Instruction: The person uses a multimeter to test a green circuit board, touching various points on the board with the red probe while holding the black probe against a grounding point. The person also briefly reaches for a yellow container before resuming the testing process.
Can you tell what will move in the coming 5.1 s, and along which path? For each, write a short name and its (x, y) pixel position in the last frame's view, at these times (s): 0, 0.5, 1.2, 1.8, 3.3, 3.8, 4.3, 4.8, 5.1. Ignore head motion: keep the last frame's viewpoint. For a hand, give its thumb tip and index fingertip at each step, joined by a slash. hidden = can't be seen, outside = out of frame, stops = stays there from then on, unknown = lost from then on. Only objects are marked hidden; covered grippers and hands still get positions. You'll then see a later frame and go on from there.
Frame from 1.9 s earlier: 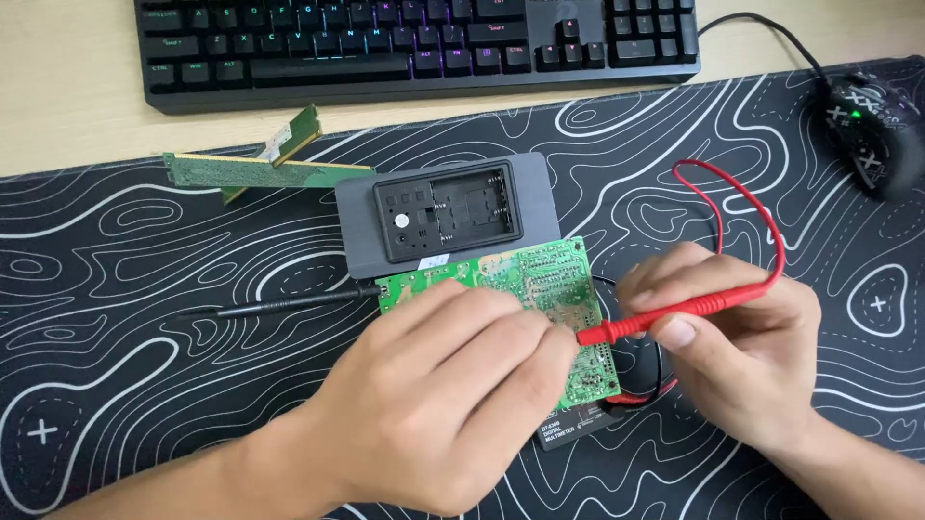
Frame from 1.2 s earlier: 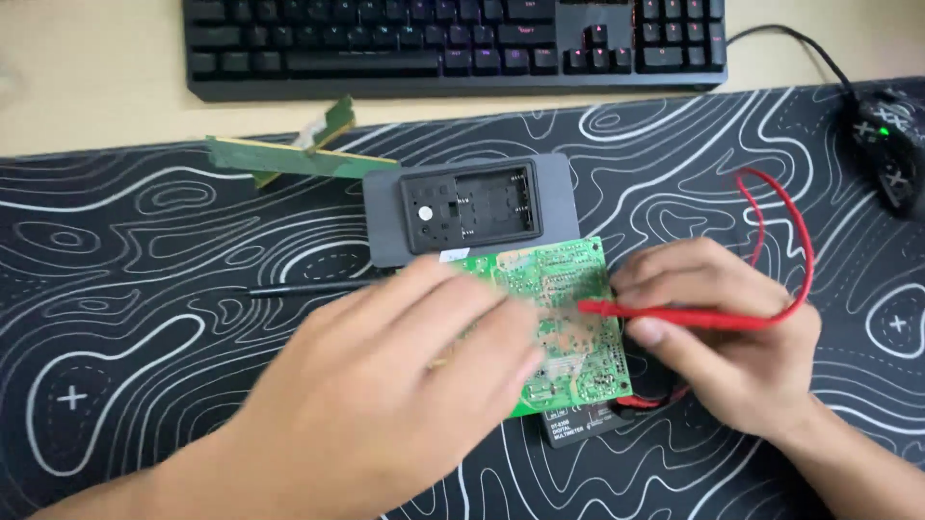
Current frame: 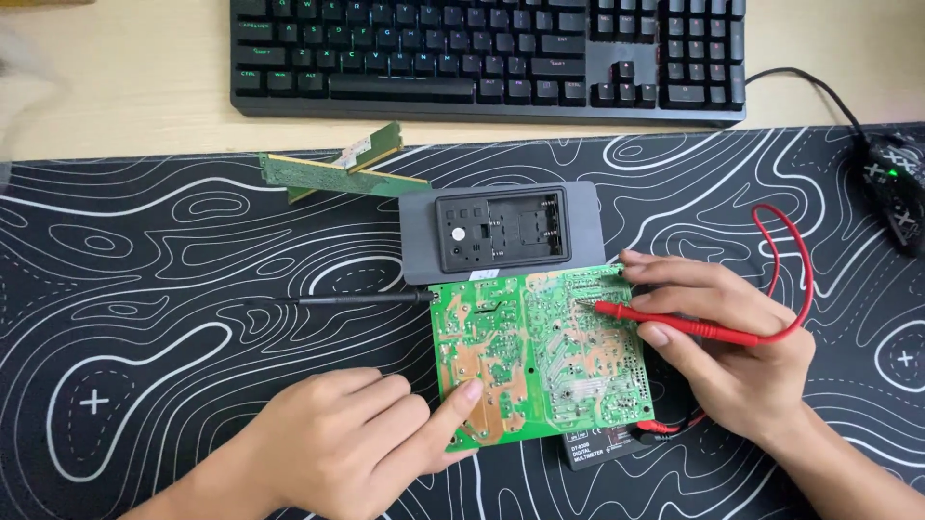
red multimeter probe: (669, 322) (675, 319) (683, 322) (690, 317) (682, 309) (675, 318) (684, 317) (680, 356) (668, 392)
left hand: (471, 440)/(472, 381) (438, 423)/(474, 385) (431, 423)/(473, 386) (439, 438)/(475, 386) (487, 424)/(497, 397) (465, 418)/(481, 387) (464, 421)/(480, 388) (469, 421)/(481, 391) (463, 429)/(481, 389)
right hand: (647, 322)/(637, 306) (651, 317)/(642, 306) (658, 323)/(655, 313) (656, 317)/(657, 302) (654, 310)/(648, 294) (645, 314)/(629, 288) (659, 309)/(630, 290) (651, 346)/(626, 326) (642, 388)/(610, 354)

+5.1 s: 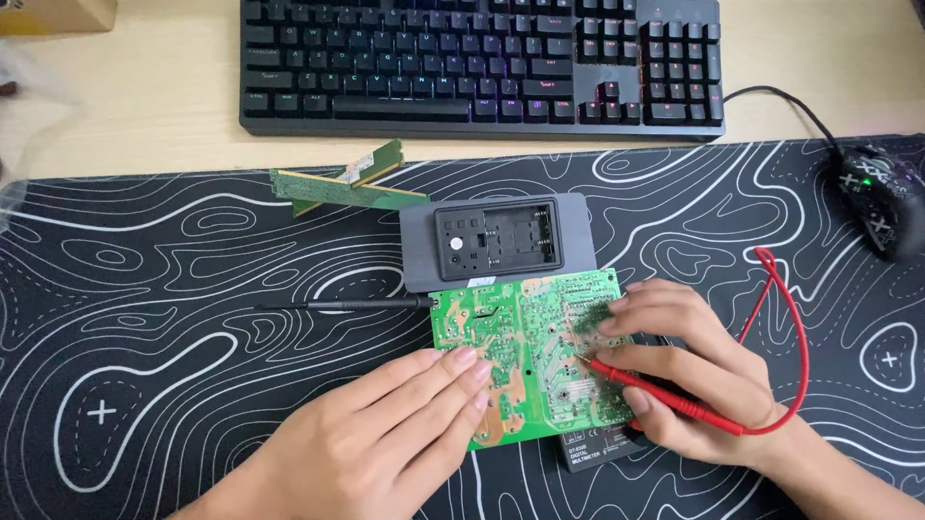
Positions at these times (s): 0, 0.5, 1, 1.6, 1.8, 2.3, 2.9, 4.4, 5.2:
red multimeter probe: (659, 393) (647, 433) (615, 434) (646, 363) (647, 363) (652, 350) (657, 343) (646, 332) (655, 328)
right hand: (634, 390)/(603, 358) (615, 429)/(586, 395) (588, 437)/(552, 398) (623, 359)/(594, 326) (622, 356)/(596, 324) (625, 346)/(605, 317) (626, 338)/(608, 312) (618, 329)/(599, 299) (628, 329)/(604, 303)

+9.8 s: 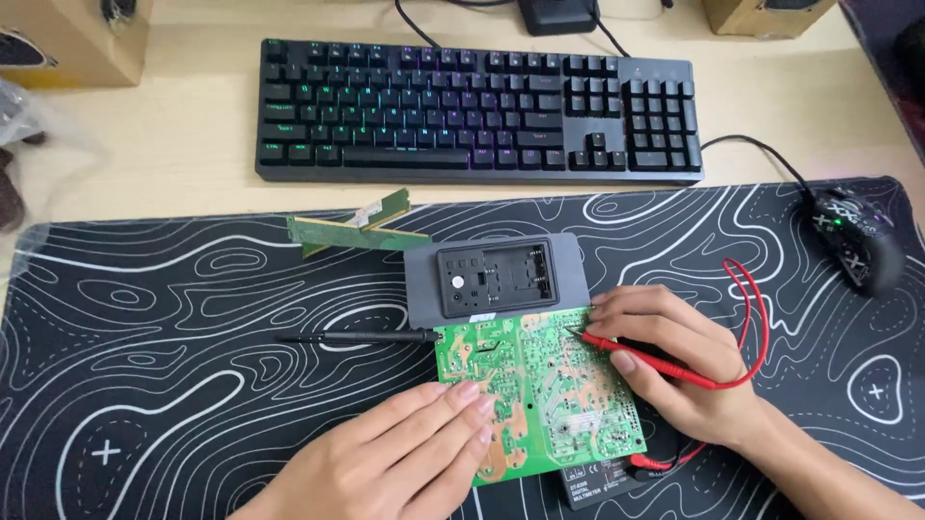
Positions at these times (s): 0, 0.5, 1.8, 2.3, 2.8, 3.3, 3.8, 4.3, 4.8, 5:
red multimeter probe: (645, 358) (647, 357) (654, 351) (657, 352) (661, 348) (665, 344) (673, 357) (669, 354) (655, 358) (659, 361)
right hand: (616, 355)/(592, 333) (619, 349)/(596, 331) (624, 341)/(602, 328) (624, 341)/(605, 328) (630, 339)/(608, 328) (632, 335)/(611, 322) (634, 347)/(613, 333) (635, 351)/(610, 330) (622, 355)/(598, 332) (625, 359)/(600, 340)

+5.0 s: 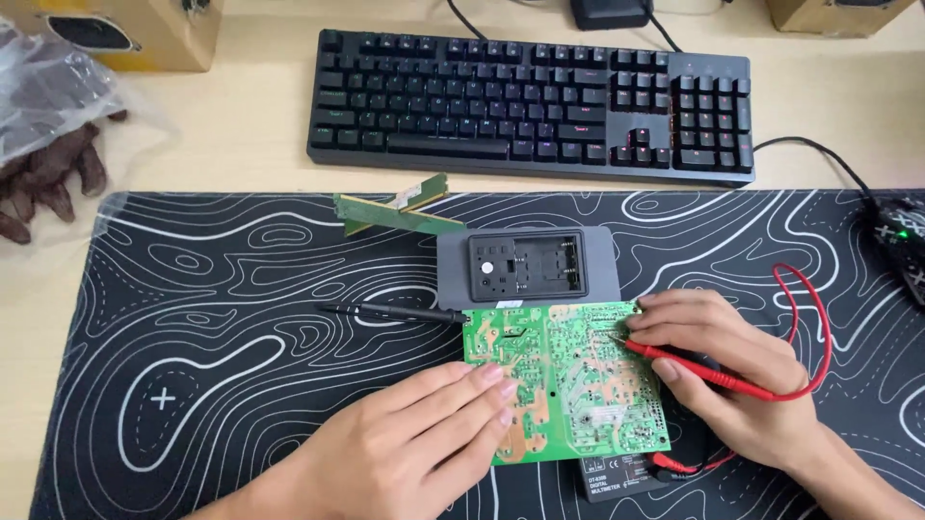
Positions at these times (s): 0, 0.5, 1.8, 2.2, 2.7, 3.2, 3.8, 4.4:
red multimeter probe: (692, 368) (700, 379) (667, 360) (672, 363) (678, 364) (680, 363) (686, 363) (693, 360)
right hand: (656, 364)/(631, 343) (660, 376)/(634, 354) (635, 346)/(619, 331) (634, 350)/(618, 337) (641, 351)/(622, 336) (644, 353)/(625, 334) (647, 353)/(629, 337) (652, 349)/(636, 333)

